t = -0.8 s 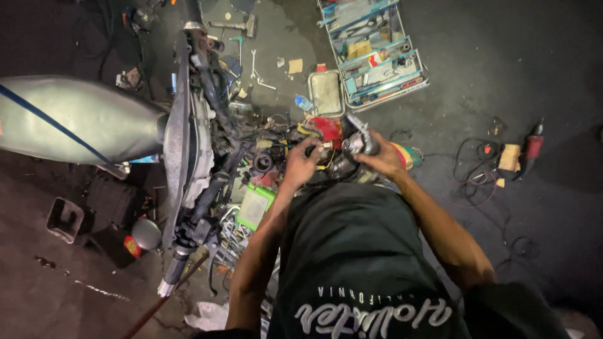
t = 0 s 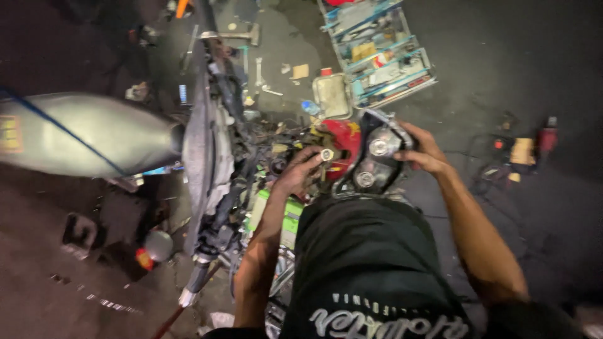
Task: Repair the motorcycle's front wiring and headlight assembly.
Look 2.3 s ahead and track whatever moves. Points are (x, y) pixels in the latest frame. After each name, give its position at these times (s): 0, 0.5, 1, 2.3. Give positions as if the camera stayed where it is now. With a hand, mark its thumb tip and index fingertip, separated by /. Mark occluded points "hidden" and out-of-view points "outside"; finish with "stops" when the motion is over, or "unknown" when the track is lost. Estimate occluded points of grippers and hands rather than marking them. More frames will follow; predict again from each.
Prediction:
black twin-bulb headlight assembly: (373, 157) (388, 156) (387, 160) (393, 133)
round bulb socket with wires: (327, 154) (329, 150) (329, 151) (327, 137)
left hand: (322, 156)/(324, 152) (325, 152)/(326, 146) (324, 151)/(325, 147) (323, 143)/(324, 141)
right hand: (395, 160)/(391, 128) (419, 157)/(405, 115) (420, 161)/(404, 114) (419, 147)/(432, 116)

